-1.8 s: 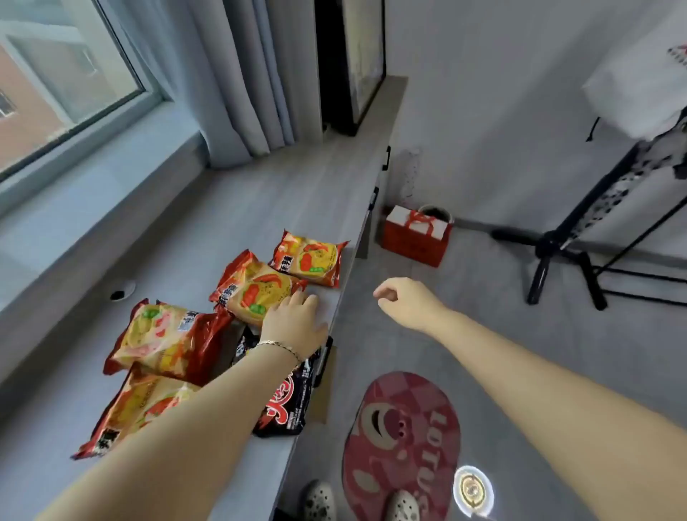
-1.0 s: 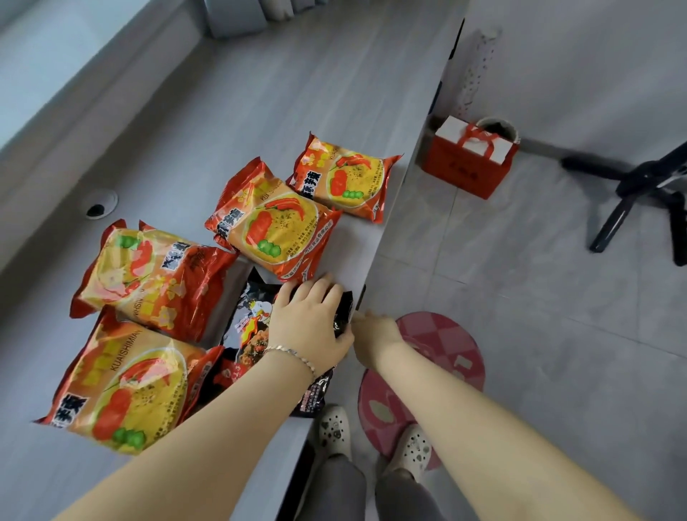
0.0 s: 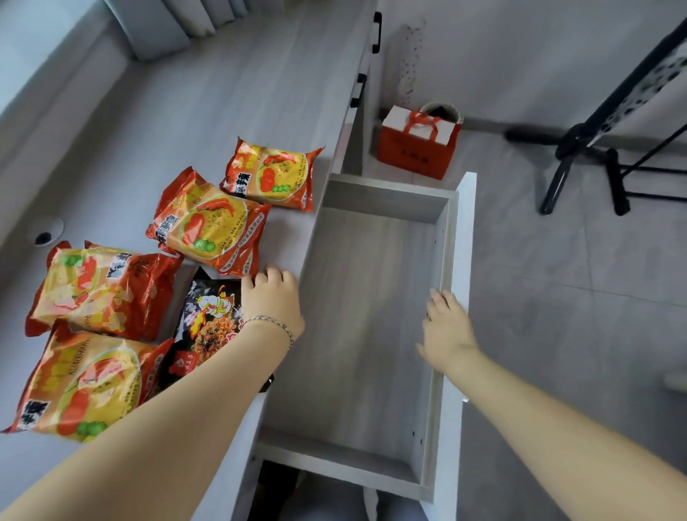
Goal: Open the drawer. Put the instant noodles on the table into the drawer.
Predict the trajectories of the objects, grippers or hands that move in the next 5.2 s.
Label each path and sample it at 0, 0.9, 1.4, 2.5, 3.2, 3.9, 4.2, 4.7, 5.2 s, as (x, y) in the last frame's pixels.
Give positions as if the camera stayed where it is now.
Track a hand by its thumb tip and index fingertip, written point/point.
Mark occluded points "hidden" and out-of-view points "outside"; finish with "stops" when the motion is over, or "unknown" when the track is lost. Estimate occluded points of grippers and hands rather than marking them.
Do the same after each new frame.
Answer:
grey wooden drawer: (365, 333) (404, 329) stops
black instant noodle packet: (218, 331) (218, 331) (219, 341) (428, 314) (408, 314) stops
orange instant noodle packet: (102, 288) (102, 288) (105, 286) (375, 305) (364, 310) stops
orange instant noodle packet: (209, 222) (209, 222) (209, 222) (209, 222) (209, 222) (208, 231) (388, 281) (440, 304) (419, 313)
orange instant noodle packet: (86, 385) (86, 385) (86, 385) (86, 385) (86, 385) (96, 396) (241, 339) (365, 328) (356, 335)
orange instant noodle packet: hidden hidden hidden (221, 240) (221, 240) (221, 240) (221, 240) (221, 240) (217, 222)
left hand: (298, 307)/(286, 271) (284, 278)/(273, 253) (155, 290)/(73, 249) (391, 345)/(376, 282) (318, 286)/(317, 281) (177, 346)/(128, 290) (297, 304)/(265, 280) (400, 316)/(359, 296) (270, 257)/(238, 221)
right hand: (410, 335)/(420, 307) (434, 331)/(438, 325) (221, 322)/(266, 283) (443, 318)/(451, 327) (325, 250)/(324, 232) (210, 268)/(231, 197) (374, 317)/(411, 269) (443, 306)/(446, 296) (301, 204)/(301, 184)

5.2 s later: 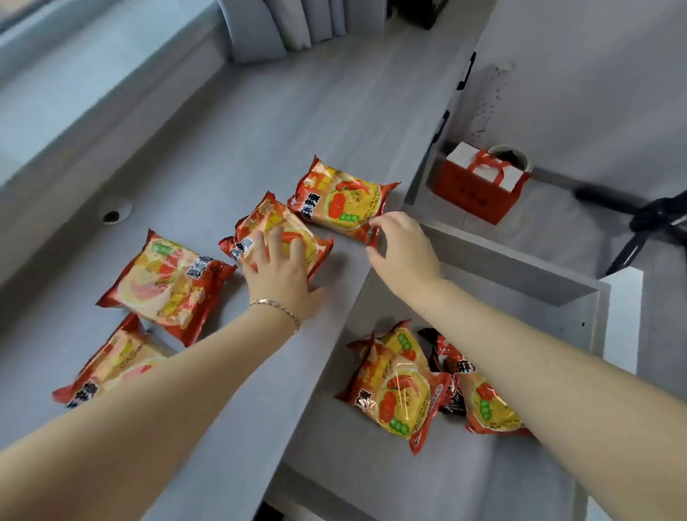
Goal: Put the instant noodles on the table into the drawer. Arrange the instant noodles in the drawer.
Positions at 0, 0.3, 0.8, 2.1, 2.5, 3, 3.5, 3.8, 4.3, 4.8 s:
orange instant noodle packet: (277, 238) (276, 238) (383, 264) (406, 341) stops
orange instant noodle packet: (341, 201) (340, 200) (465, 285) (489, 331) stops
orange instant noodle packet: (167, 285) (167, 285) (167, 285) (167, 285) (167, 285) (205, 275) (431, 297) (454, 321) (424, 288) (424, 288)
orange instant noodle packet: (116, 365) (116, 365) (116, 365) (117, 395) (130, 392) (151, 384) (250, 373) (339, 395) (390, 486) (338, 455)
left hand: (322, 286)/(297, 242) (289, 278)/(285, 263) (380, 308)/(380, 307) (183, 388)/(130, 318) (195, 382)/(145, 316) (219, 370)/(163, 299) (315, 370)/(258, 280) (391, 399)/(340, 300) (375, 420)/(352, 379) (340, 413)/(323, 387)
right hand: (369, 240)/(371, 218) (351, 225)/(357, 215) (486, 312)/(484, 307) (196, 348)/(203, 331) (203, 294)/(221, 309) (238, 278)/(238, 300) (488, 323)/(479, 325) (468, 350)/(459, 363) (393, 452)/(399, 433) (363, 458)/(354, 444)

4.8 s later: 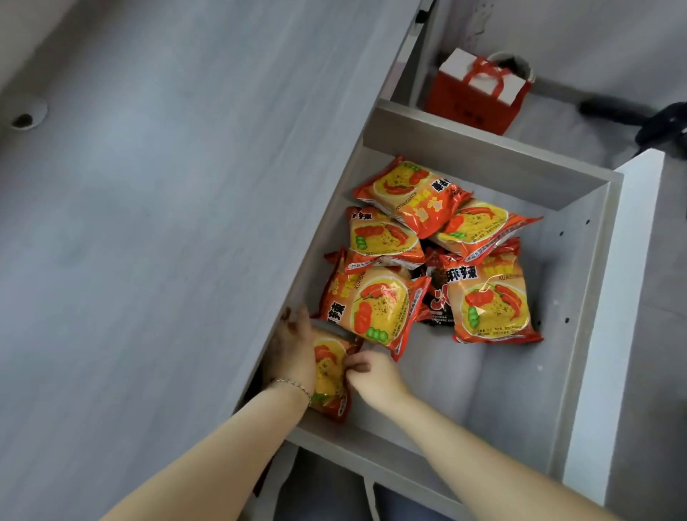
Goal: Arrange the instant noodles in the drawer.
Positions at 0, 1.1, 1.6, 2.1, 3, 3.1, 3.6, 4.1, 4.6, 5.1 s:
orange instant noodle packet: (343, 277) (343, 277) (343, 277) (372, 290) (438, 386) (431, 387) (408, 404) (410, 410) hidden hidden
orange instant noodle packet: (488, 299) (488, 299) (488, 299) (488, 299) (488, 299) (488, 299) (496, 290) (460, 366) (408, 405) (409, 406)
orange instant noodle packet: (374, 306) (347, 360) (325, 377) (322, 377) (330, 362) stops
orange instant noodle packet: (383, 237) (383, 237) (383, 237) (383, 237) (383, 237) (383, 237) (383, 237) (383, 237) (383, 237) (392, 250)
orange instant noodle packet: (322, 371) (331, 407) hidden hidden hidden hidden hidden hidden hidden hidden
left hand: (324, 330)/(305, 307) (314, 337)/(295, 294) (323, 343)/(336, 314) (354, 352)/(333, 337) (434, 381)/(449, 336) (431, 381)/(458, 353) (399, 384)/(420, 367) (368, 366)/(374, 326) (349, 355)/(365, 321) (377, 268)/(354, 278)
right hand: (350, 373)/(341, 361) (351, 366)/(355, 349) (346, 351)/(351, 336) (394, 297)/(414, 281) (484, 319)/(478, 317) (473, 331)/(469, 328) (459, 300)/(517, 271) (436, 407)/(444, 310) (379, 387)/(383, 360) (402, 334)/(405, 322)

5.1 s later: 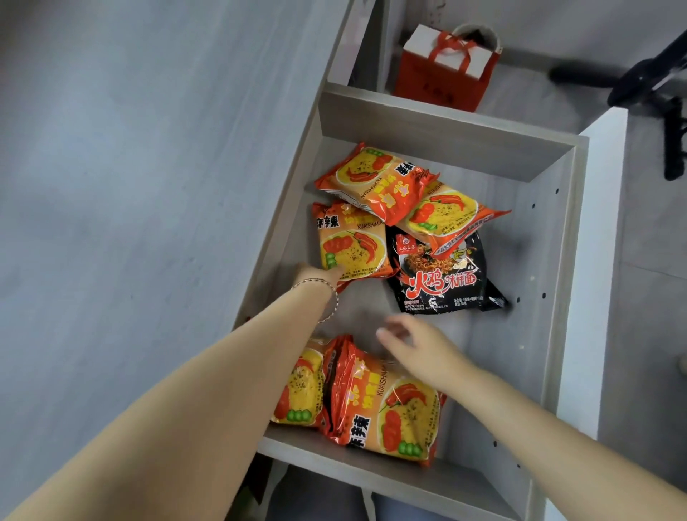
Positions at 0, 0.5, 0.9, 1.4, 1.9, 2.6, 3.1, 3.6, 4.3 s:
orange instant noodle packet: (352, 245) (316, 271) (313, 300) (313, 304) (308, 294) hidden hidden hidden hidden
orange instant noodle packet: (447, 216) (447, 216) (447, 216) (447, 216) (447, 216) (447, 216) (447, 216) (447, 216) (324, 226)
orange instant noodle packet: (377, 183) (377, 183) (377, 183) (377, 183) (392, 209) (334, 288) (306, 297) (303, 295) (293, 292)
left hand: (344, 265)/(323, 277) (320, 302)/(327, 317) (300, 300)/(307, 266) (324, 311)/(316, 268) (348, 259)/(315, 194) (321, 272)/(301, 256) (318, 294)/(324, 244) (358, 303)/(339, 260) (344, 291)/(291, 226)
right hand: (373, 331)/(379, 318) (327, 271)/(343, 261) (336, 307)/(322, 280) (379, 218)/(373, 233) (422, 168)/(417, 187) (362, 269)/(372, 246) (331, 289)/(337, 270) (422, 267)/(440, 259) (337, 217)/(338, 210)

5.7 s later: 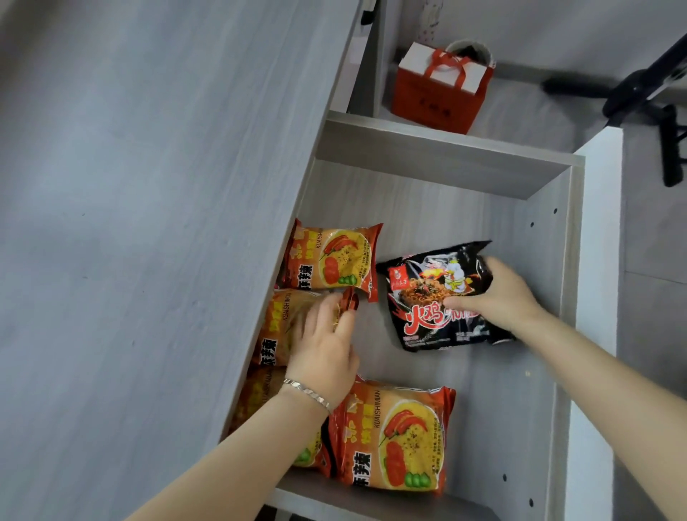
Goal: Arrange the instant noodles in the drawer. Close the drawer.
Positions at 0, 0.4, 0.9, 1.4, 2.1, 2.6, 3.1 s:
grey wooden drawer: (413, 328) (413, 328) (413, 328) (413, 328) (393, 343) (303, 300) (293, 260)
black instant noodle packet: (440, 299) (395, 341) (404, 335) (390, 337) (390, 337) hidden hidden
left hand: (351, 348)/(351, 309) (350, 347)/(323, 286) (360, 279)/(362, 245) (361, 270)/(364, 248) (273, 280)/(279, 244) (258, 279)/(276, 250) (261, 291)/(277, 268)
right hand: (437, 312)/(460, 271) (387, 330)/(373, 282) (427, 299)/(436, 302) (454, 291)/(458, 275) (539, 311)/(573, 288) (352, 265)/(340, 239) (312, 268)/(295, 266)

